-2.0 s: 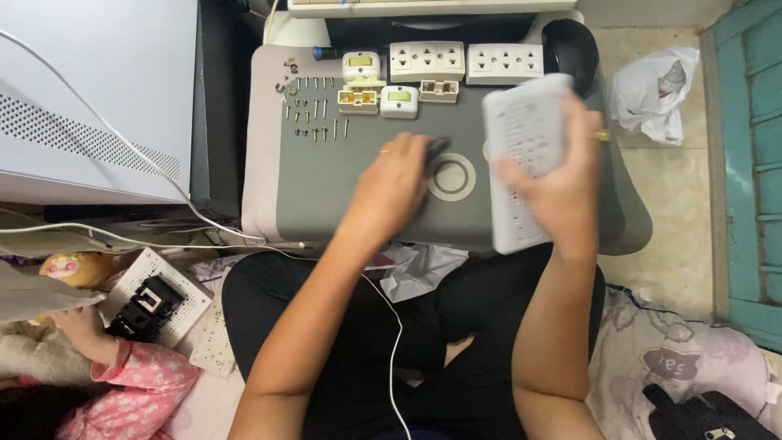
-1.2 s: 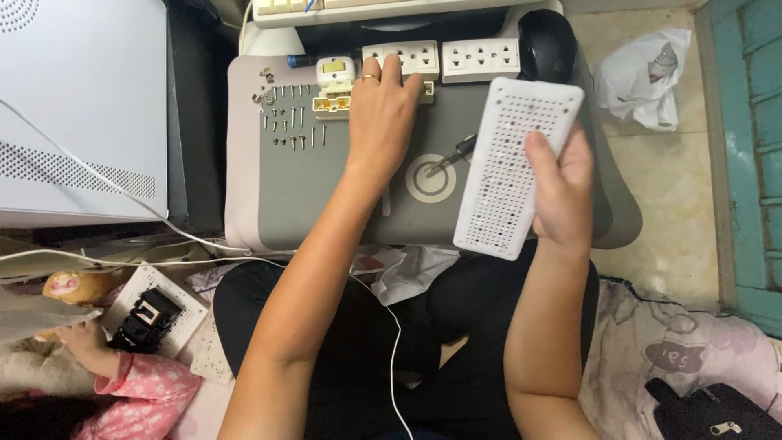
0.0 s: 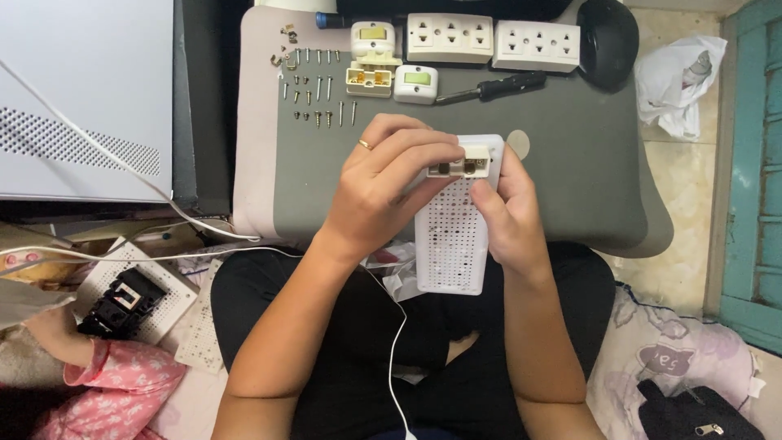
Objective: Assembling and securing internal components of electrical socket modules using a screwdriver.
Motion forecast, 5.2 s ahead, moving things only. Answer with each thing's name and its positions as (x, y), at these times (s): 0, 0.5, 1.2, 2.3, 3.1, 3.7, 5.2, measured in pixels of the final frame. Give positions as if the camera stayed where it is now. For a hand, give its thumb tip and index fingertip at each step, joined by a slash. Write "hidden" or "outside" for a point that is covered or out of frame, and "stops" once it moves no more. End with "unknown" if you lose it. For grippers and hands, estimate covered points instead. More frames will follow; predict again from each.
white perforated mounting board: (456, 215) (459, 220) (463, 225) (492, 204) stops
cream fuse holder base: (458, 163) (466, 168) (464, 170) (508, 134) (501, 131) stops
left hand: (459, 162)/(463, 148) (465, 168)/(471, 154) (467, 171)/(469, 146) (282, 79)/(297, 70) (272, 100)/(282, 85) (271, 101)/(279, 81) (317, 41)/(320, 31)
right hand: (480, 181)/(471, 139) (487, 172)/(469, 153) (496, 164)/(477, 162) (539, 133)/(516, 132) (534, 133)/(510, 134) (534, 133)/(511, 134) (526, 130)/(505, 127)

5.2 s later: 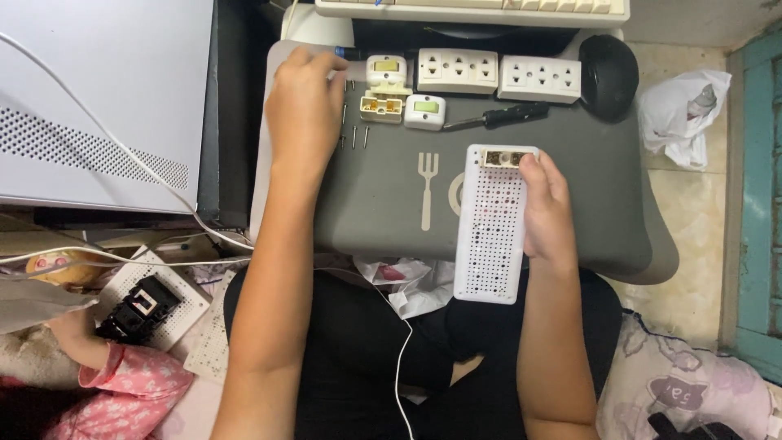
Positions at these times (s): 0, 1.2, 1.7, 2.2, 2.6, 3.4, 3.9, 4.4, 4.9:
white perforated mounting board: (495, 225) (495, 226) (495, 226) (488, 237) (476, 245) stops
cream fuse holder base: (506, 159) (507, 162) (507, 161) (496, 175) (478, 191) (467, 195) (460, 199) (473, 193) (473, 195)
small silver screw: hidden hidden hidden (325, 109) (402, 157) (430, 193) (436, 193) (440, 174) (441, 175)
left hand: (337, 77)/(340, 68) (290, 132)/(296, 110) (294, 132)/(295, 118) (319, 114)/(318, 103) (397, 170)/(396, 161) (423, 202)/(425, 193) (429, 208)/(430, 202) (450, 201)/(446, 181) (449, 203)/(447, 188)
right hand: (529, 160)/(509, 156) (532, 162)/(513, 163) (532, 163)/(511, 163) (518, 172)/(505, 165) (503, 188)/(487, 184) (484, 193)/(477, 194) (478, 196)/(475, 194) (497, 188)/(482, 193) (495, 191)/(481, 194)

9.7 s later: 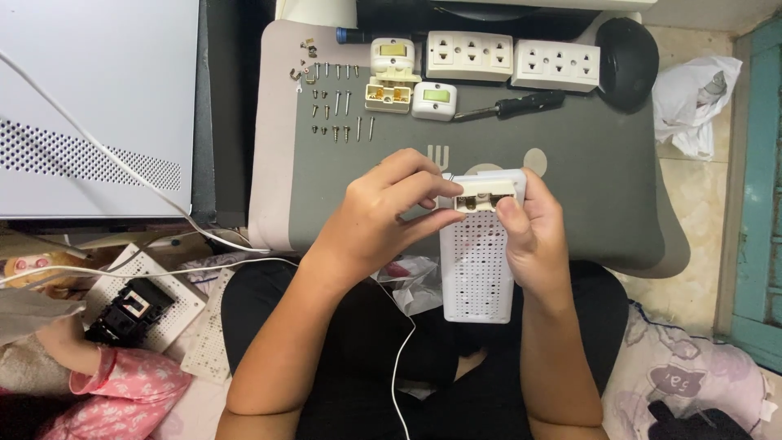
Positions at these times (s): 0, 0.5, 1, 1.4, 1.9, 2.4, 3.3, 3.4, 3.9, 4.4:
cream fuse holder base: (484, 197) (482, 197) (480, 194) (472, 192) (470, 193) (459, 199) (460, 193) (461, 194) (470, 192) (472, 192)
left hand: (457, 207)/(458, 193) (457, 208)/(455, 192) (438, 202)/(446, 186) (423, 175)/(432, 173) (428, 179)/(432, 187) (445, 215)/(439, 207) (451, 205)/(447, 193) (451, 205)/(450, 197) (446, 202)/(463, 192) (467, 186)/(459, 199)
right hand: (505, 190)/(489, 191) (502, 189)/(487, 189) (500, 186)/(487, 190) (492, 187)/(482, 189) (487, 190)/(477, 191) (472, 206)/(466, 192) (470, 205)/(464, 195) (472, 205)/(462, 195) (484, 201)/(471, 187) (478, 197)/(466, 196)

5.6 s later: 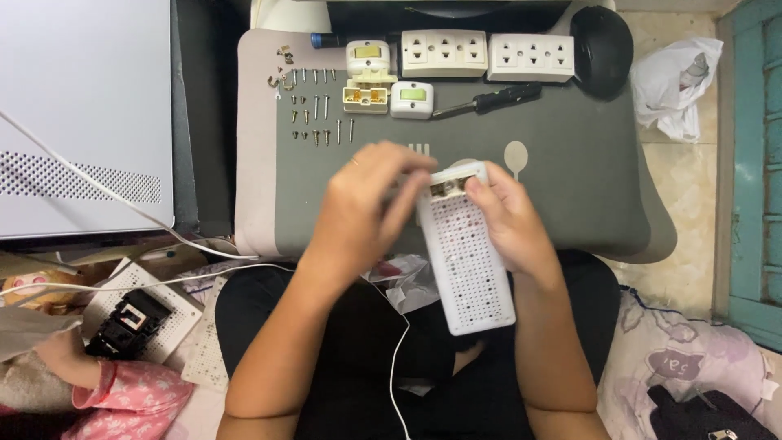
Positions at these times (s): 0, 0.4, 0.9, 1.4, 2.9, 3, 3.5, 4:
white perforated mounting board: (464, 249) (505, 235) (504, 240) (465, 250) (468, 256) stops
black-handled screwdriver: (489, 101) (514, 97) (486, 93) (390, 177) (452, 187) (457, 190) (464, 189) (460, 195)
cream fuse holder base: (452, 186) (506, 168) (504, 174) (447, 190) stops
left hand: (424, 171)/(432, 170) (478, 98)/(487, 98) (467, 123)/(489, 70) (396, 184)/(326, 159) (440, 196)/(439, 183) (440, 192)/(448, 188) (455, 198)/(461, 182) (447, 201)/(457, 196)
right hand: (472, 179)/(452, 177) (535, 160)/(513, 152) (529, 170)/(508, 169) (466, 185)/(449, 184) (465, 183)/(449, 193) (464, 183)/(448, 193) (462, 185)/(446, 192) (463, 185)/(449, 199)

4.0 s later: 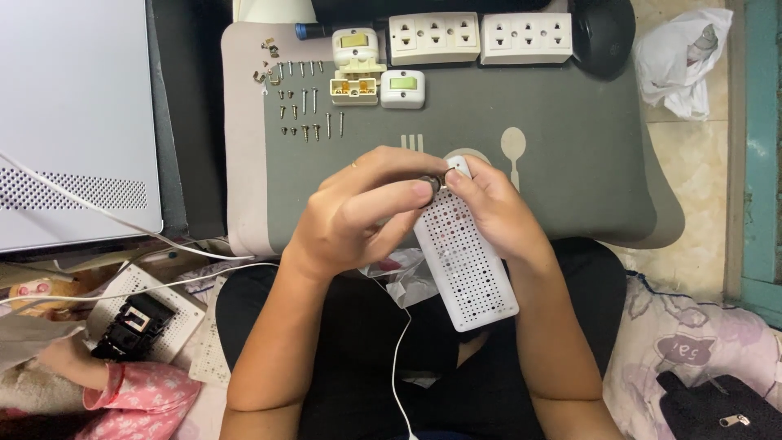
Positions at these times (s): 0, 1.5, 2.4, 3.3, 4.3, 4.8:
white perforated mounting board: (462, 244) (461, 247) (568, 218) (573, 186) (568, 179) (564, 174)
black-handled screwdriver: (430, 186) (417, 194) (470, 230) (457, 220) (480, 205) (476, 201)
cream fuse holder base: (442, 180) (432, 181) (563, 181) (540, 184) (536, 176) (534, 172)
left hand: (424, 192)/(430, 187) (442, 210)/(444, 200) (443, 253)/(456, 211) (449, 232)/(479, 211) (461, 227)/(482, 188) (460, 223)/(480, 184)
right hand: (453, 172)/(440, 186) (448, 179)/(439, 193) (555, 202)/(600, 178) (511, 207)/(561, 177) (520, 193)/(570, 152) (521, 190)/(569, 151)

